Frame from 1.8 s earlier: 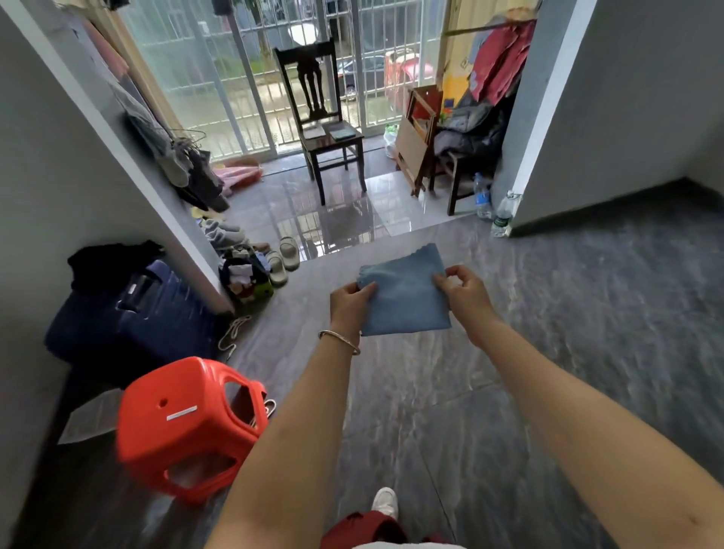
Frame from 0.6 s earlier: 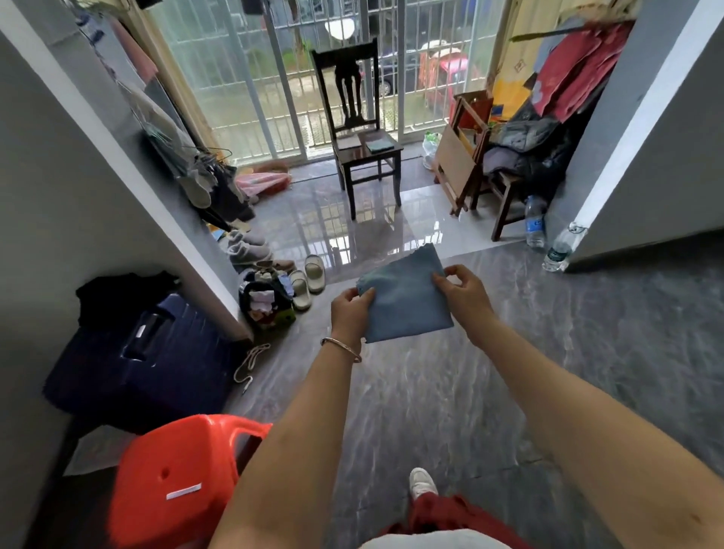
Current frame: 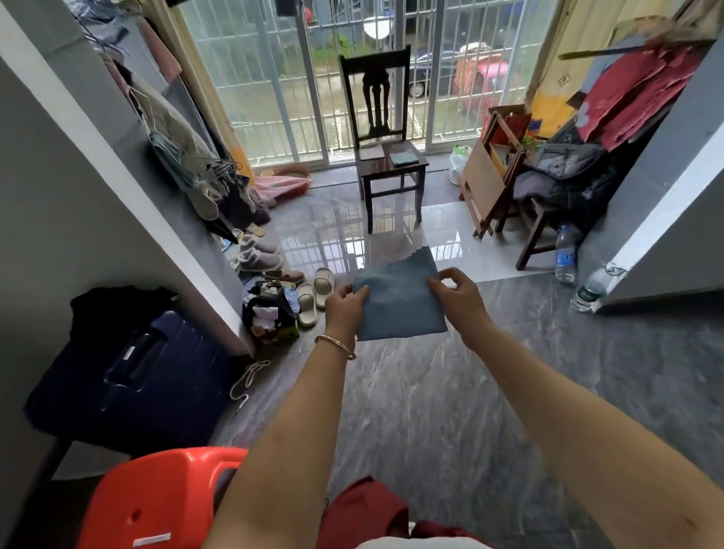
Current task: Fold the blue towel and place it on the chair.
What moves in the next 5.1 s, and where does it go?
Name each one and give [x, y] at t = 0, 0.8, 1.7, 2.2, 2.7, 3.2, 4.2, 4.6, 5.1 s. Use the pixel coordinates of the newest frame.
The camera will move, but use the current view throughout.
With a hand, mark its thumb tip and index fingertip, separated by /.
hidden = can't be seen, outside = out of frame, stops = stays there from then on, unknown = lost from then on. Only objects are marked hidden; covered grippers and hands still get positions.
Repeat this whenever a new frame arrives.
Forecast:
blue towel: [399, 298] [379, 228] [386, 178] [403, 144] [406, 132] [401, 112] [390, 93] [394, 83] [403, 76]
left hand: [368, 286]/[365, 288] [353, 221]/[356, 225] [363, 174]/[365, 181] [382, 141]/[384, 145] [386, 130]/[389, 130] [383, 110]/[386, 111] [374, 95]/[376, 95] [379, 83]/[382, 83] [388, 74]/[387, 81]
right hand: [432, 275]/[431, 283] [403, 209]/[403, 213] [406, 159]/[405, 161] [421, 127]/[421, 132] [424, 119]/[424, 122] [416, 100]/[417, 103] [403, 82]/[404, 83] [406, 72]/[408, 75] [414, 64]/[415, 66]

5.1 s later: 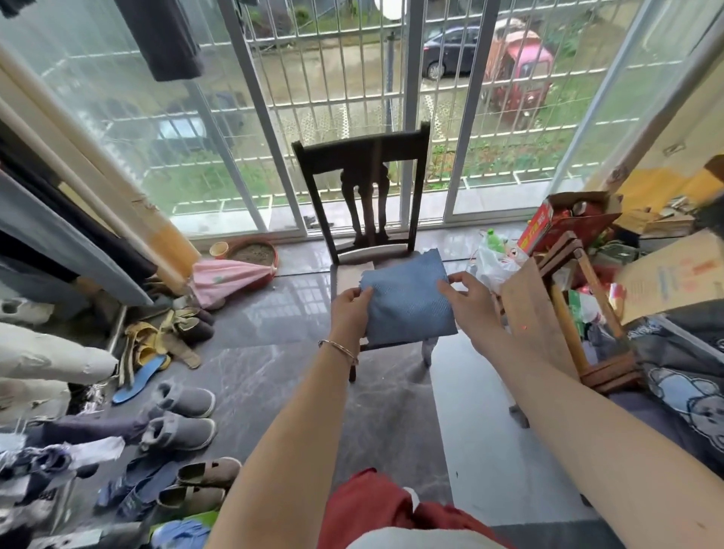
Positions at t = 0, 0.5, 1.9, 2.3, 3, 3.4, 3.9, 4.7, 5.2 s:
blue towel: [407, 300] [411, 274] [406, 253] [406, 266] [406, 287] [406, 300] stops
left hand: [370, 287]/[371, 292] [378, 257]/[381, 259] [381, 236]/[382, 236] [382, 249]/[383, 249] [385, 273]/[387, 272] [386, 286]/[387, 286] [388, 294]/[387, 295] [385, 291]/[381, 292] [389, 282]/[386, 278]
right hand: [438, 279]/[441, 284] [438, 248]/[440, 256] [423, 228]/[421, 228] [420, 242]/[419, 244] [420, 267]/[419, 268] [419, 281]/[419, 283] [420, 288]/[421, 291] [423, 290]/[424, 290] [420, 276]/[420, 274]

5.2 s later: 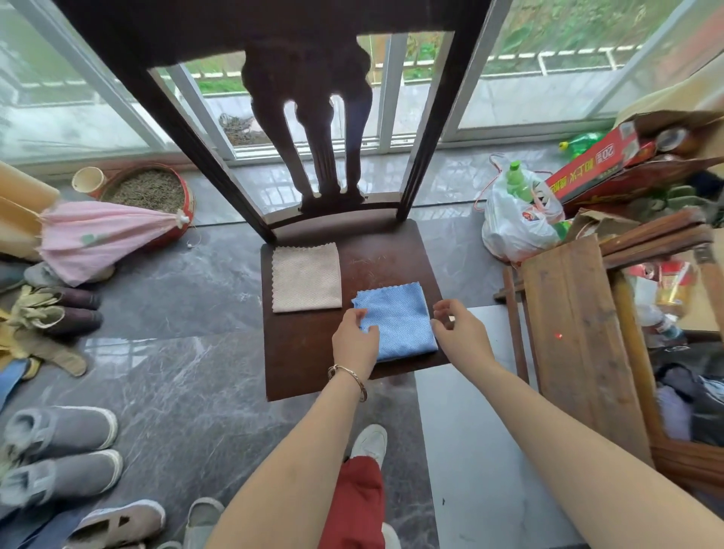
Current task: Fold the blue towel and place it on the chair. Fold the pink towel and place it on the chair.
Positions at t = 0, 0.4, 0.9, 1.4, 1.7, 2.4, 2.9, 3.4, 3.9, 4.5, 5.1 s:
left hand: [370, 327]/[365, 311] [389, 341]/[384, 314] [428, 509]/[414, 426] outside unknown
right hand: [434, 321]/[432, 310] [445, 342]/[448, 304] [537, 535]/[563, 435] unknown

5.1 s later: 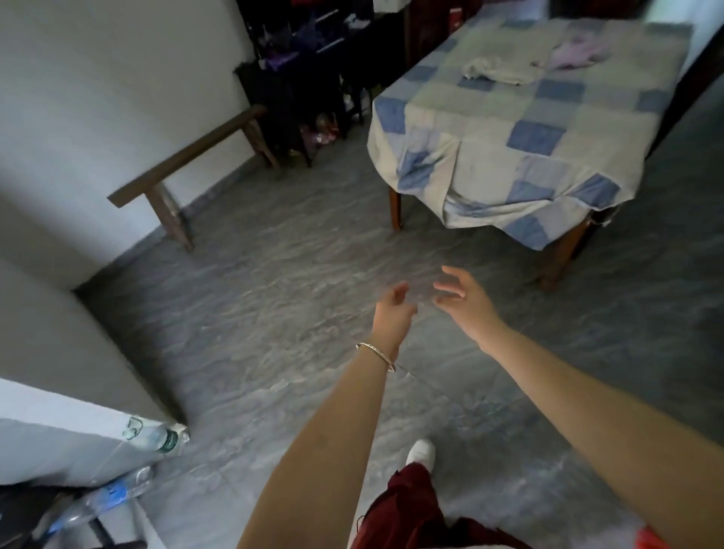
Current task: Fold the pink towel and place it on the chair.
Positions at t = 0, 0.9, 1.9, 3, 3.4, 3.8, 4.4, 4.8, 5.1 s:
left hand: [412, 309]/[407, 285] [431, 233]/[433, 218] [523, 209]/[521, 197] [607, 162]/[600, 158] [593, 138]/[591, 133] [598, 127]/[598, 124] [634, 108]/[633, 105] [665, 86]/[657, 85] [673, 83]/[663, 81]
right hand: [433, 299]/[439, 270] [448, 230]/[459, 214] [535, 208]/[545, 192] [613, 162]/[623, 152] [613, 131]/[623, 122] [616, 122]/[626, 112] [654, 102]/[660, 91] [682, 81]/[683, 71] [691, 76]/[689, 67]

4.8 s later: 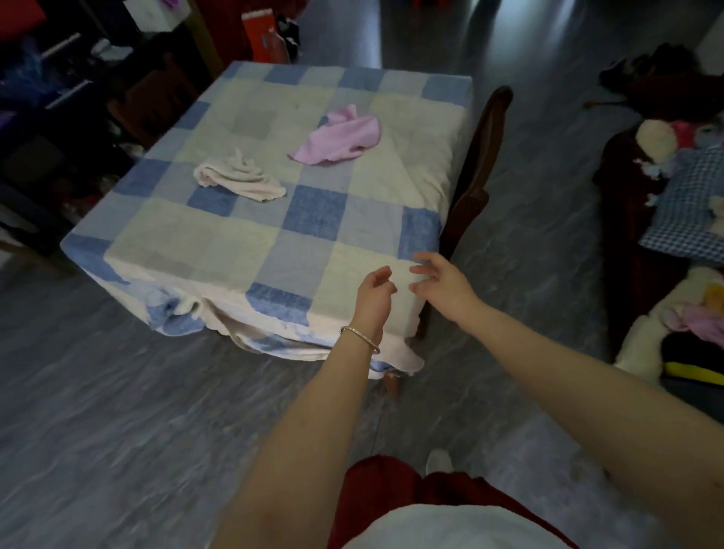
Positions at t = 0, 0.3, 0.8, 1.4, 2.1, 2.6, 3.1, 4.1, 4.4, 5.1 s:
pink towel: [339, 137] [339, 137] [339, 137] [339, 137] [339, 137] [339, 137] [339, 137] [337, 134] [336, 135] [342, 152]
left hand: [390, 290]/[389, 270] [402, 278]/[397, 260] [398, 260]/[393, 244] [380, 217]/[376, 209] [360, 195]/[356, 189] [355, 185]/[349, 180] [361, 165]/[353, 163] [366, 137]/[362, 128] [368, 130]/[363, 120] [346, 148]/[339, 150]
right hand: [409, 285]/[412, 257] [421, 271]/[421, 245] [413, 249]/[411, 226] [392, 202]/[387, 182] [372, 178]/[366, 160] [367, 165]/[357, 150] [372, 144]/[359, 136] [361, 123]/[350, 120] [358, 122]/[345, 119] [345, 136]/[335, 135]

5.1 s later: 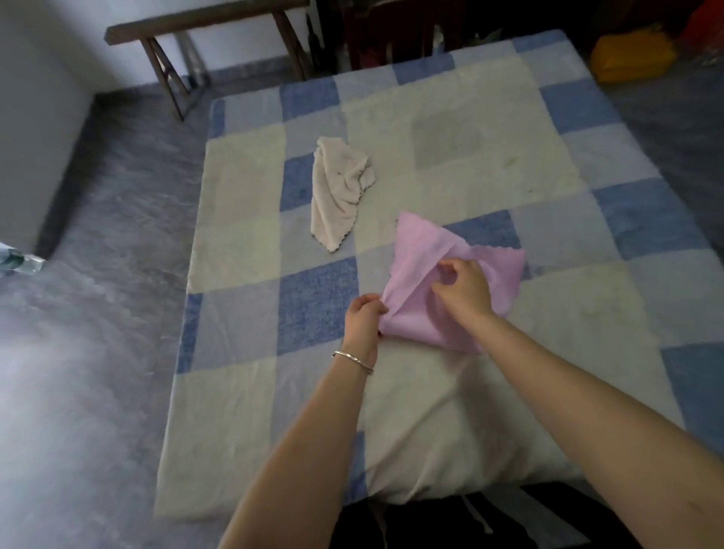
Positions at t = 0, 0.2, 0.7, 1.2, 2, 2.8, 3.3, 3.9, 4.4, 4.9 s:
pink towel: [436, 285] [410, 304] [339, 327] [324, 333] [309, 330] [272, 301] [282, 320] [266, 332] [271, 333] [276, 339]
left hand: [391, 308]/[384, 300] [348, 321]/[346, 309] [254, 335]/[254, 332] [251, 361]/[245, 353] [201, 352]/[189, 345] [156, 333]/[157, 336] [164, 328]/[175, 327] [218, 313]/[222, 323] [222, 314]/[238, 307] [232, 316]/[240, 313]
right hand: [436, 286]/[436, 268] [414, 289]/[424, 270] [358, 300]/[372, 279] [342, 281]/[353, 267] [329, 281]/[331, 268] [310, 249]/[322, 247] [290, 265]/[295, 263] [241, 320]/[239, 313] [229, 318]/[230, 310] [223, 317]/[231, 295]

